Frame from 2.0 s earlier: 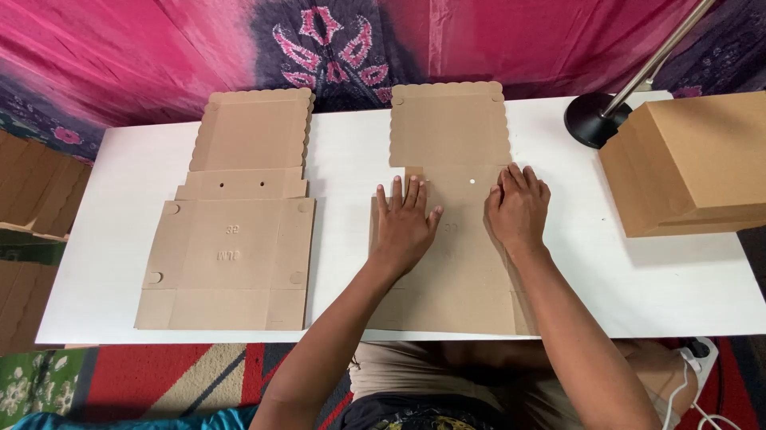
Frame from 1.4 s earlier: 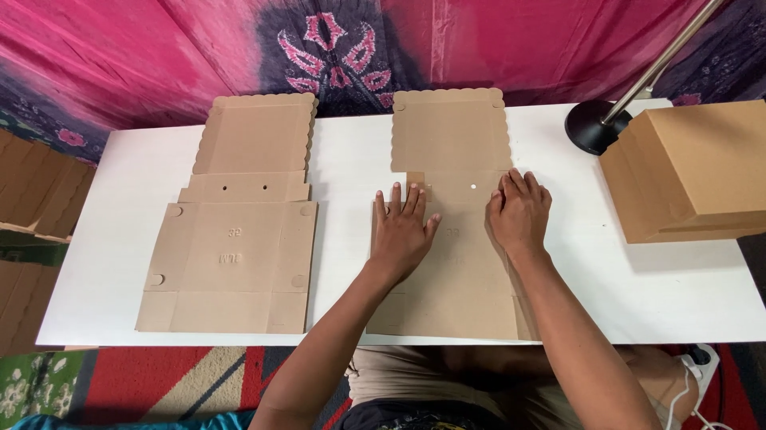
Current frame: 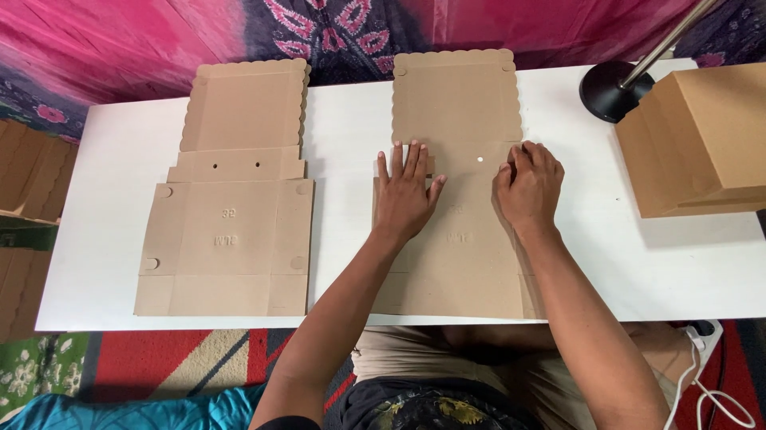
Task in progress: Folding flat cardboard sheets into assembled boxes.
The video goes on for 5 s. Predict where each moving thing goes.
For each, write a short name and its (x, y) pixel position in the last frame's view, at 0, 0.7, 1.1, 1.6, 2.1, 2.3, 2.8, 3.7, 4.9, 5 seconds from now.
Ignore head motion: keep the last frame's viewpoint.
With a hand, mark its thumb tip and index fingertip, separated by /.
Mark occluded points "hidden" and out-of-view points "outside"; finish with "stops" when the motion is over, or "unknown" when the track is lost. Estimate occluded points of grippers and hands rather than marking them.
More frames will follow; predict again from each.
flat scalloped cardboard box blank: (460, 179) (459, 181) (459, 181) (459, 181) (460, 180) (461, 180) (462, 180) (457, 178) (452, 221) (453, 220)
left hand: (442, 177)/(426, 149) (442, 178)/(424, 149) (442, 178)/(424, 151) (444, 179)/(422, 153) (442, 175)/(425, 158) (445, 174)/(426, 149) (443, 185)/(425, 160) (404, 153)/(394, 127) (419, 153)/(416, 131) (419, 153)/(418, 126)
right hand: (503, 166)/(512, 150) (503, 167)/(511, 153) (503, 167)/(511, 153) (503, 166)/(512, 153) (504, 165)/(512, 151) (504, 165)/(513, 151) (504, 165)/(513, 152) (510, 128)/(519, 125) (490, 139)/(483, 125) (490, 139)/(482, 122)

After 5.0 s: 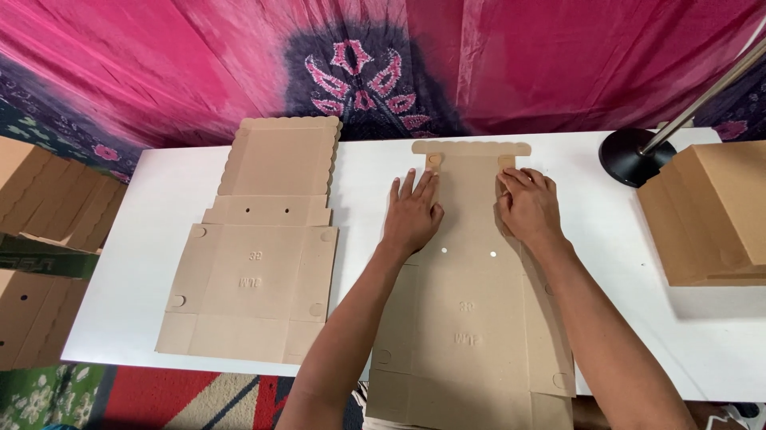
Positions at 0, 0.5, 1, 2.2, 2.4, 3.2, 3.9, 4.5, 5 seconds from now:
right hand: (506, 195)/(498, 178) (512, 203)/(506, 188) (509, 175)/(504, 163) (514, 217)/(508, 201) (512, 212)/(508, 199) (510, 228)/(507, 214) (506, 224)/(505, 207) (503, 176)/(503, 162) (491, 208)/(502, 192)

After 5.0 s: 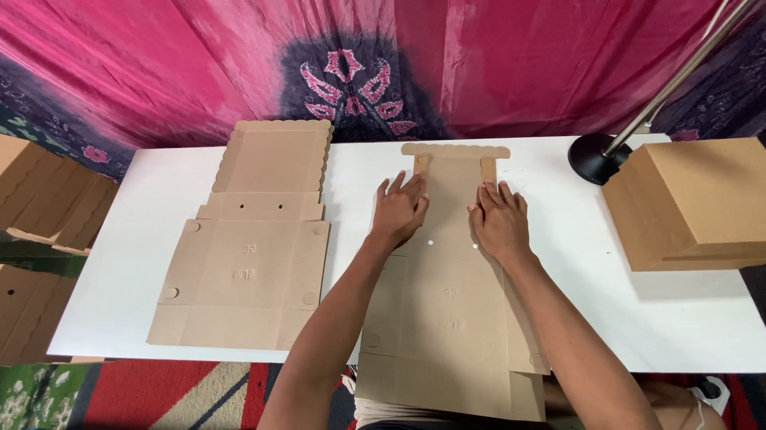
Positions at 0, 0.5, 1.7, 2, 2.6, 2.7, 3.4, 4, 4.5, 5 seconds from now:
left hand: (425, 197)/(425, 181) (435, 193)/(427, 177) (437, 221)/(426, 200) (444, 176)/(429, 159) (440, 213)/(428, 193) (442, 190)/(429, 172) (442, 231)/(427, 209) (436, 204)/(426, 185) (441, 195)/(430, 176) (403, 199)/(410, 170)

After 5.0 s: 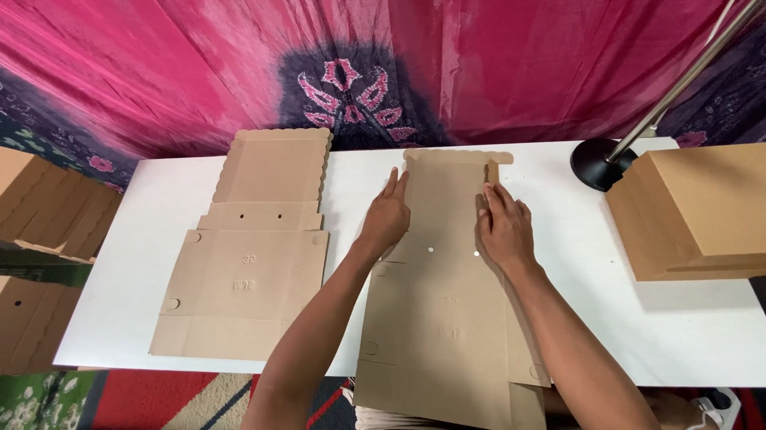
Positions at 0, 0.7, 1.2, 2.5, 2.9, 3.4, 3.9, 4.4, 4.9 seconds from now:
left hand: (399, 204)/(406, 174) (414, 154)/(392, 144) (409, 164)/(412, 148) (414, 167)/(415, 167) (479, 185)/(470, 167) (420, 182)/(412, 165) (481, 184)/(472, 170) (419, 180)/(411, 165) (470, 187)/(465, 169)
right hand: (482, 210)/(485, 187) (506, 166)/(520, 152) (504, 168)/(517, 142) (483, 185)/(477, 176) stops

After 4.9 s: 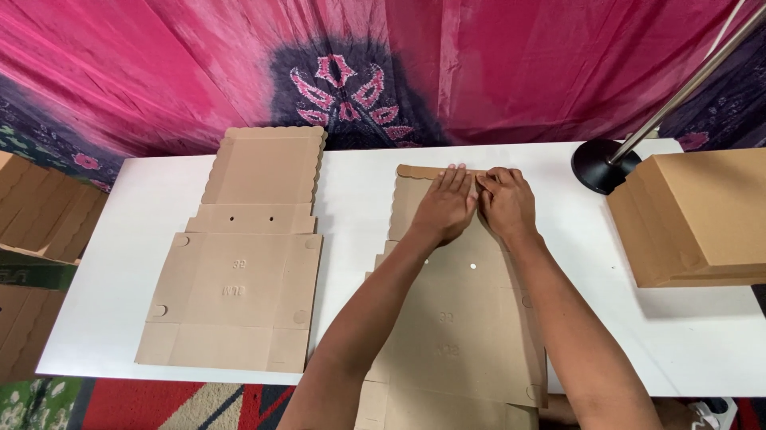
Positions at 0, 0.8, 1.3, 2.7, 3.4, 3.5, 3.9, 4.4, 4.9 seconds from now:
left hand: (473, 195)/(467, 175) (479, 194)/(474, 174) (408, 185)/(405, 165) (407, 187)/(405, 162) (412, 191)/(403, 155) (411, 191)/(404, 154) (410, 186)/(394, 158) (409, 186)/(408, 157) (405, 171)/(405, 156)
right hand: (486, 190)/(478, 181) (487, 191)/(479, 181) (487, 190)/(477, 181) (513, 168)/(517, 156) (513, 174)/(512, 152) (511, 171)/(513, 151) (501, 174)/(506, 146) (500, 176)/(501, 152) (494, 175)/(490, 166)

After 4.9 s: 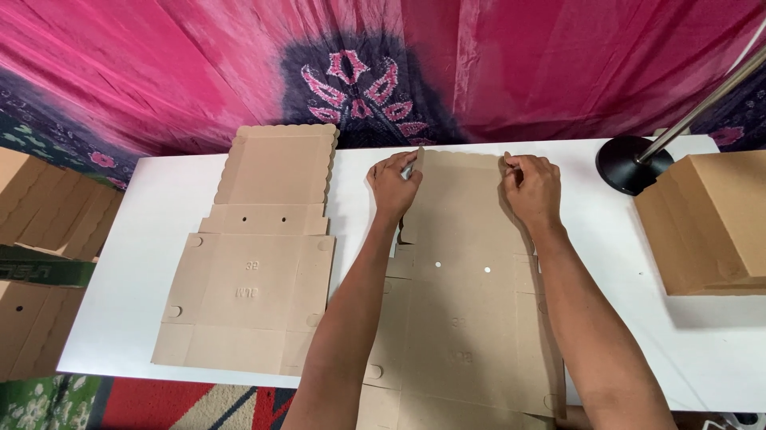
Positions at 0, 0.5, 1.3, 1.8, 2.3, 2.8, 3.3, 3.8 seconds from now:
right hand: (511, 174)/(507, 164) (510, 173)/(506, 167) (508, 174)/(504, 169) (510, 175)/(504, 169) (512, 172)/(511, 155) (517, 170)/(516, 148) stops

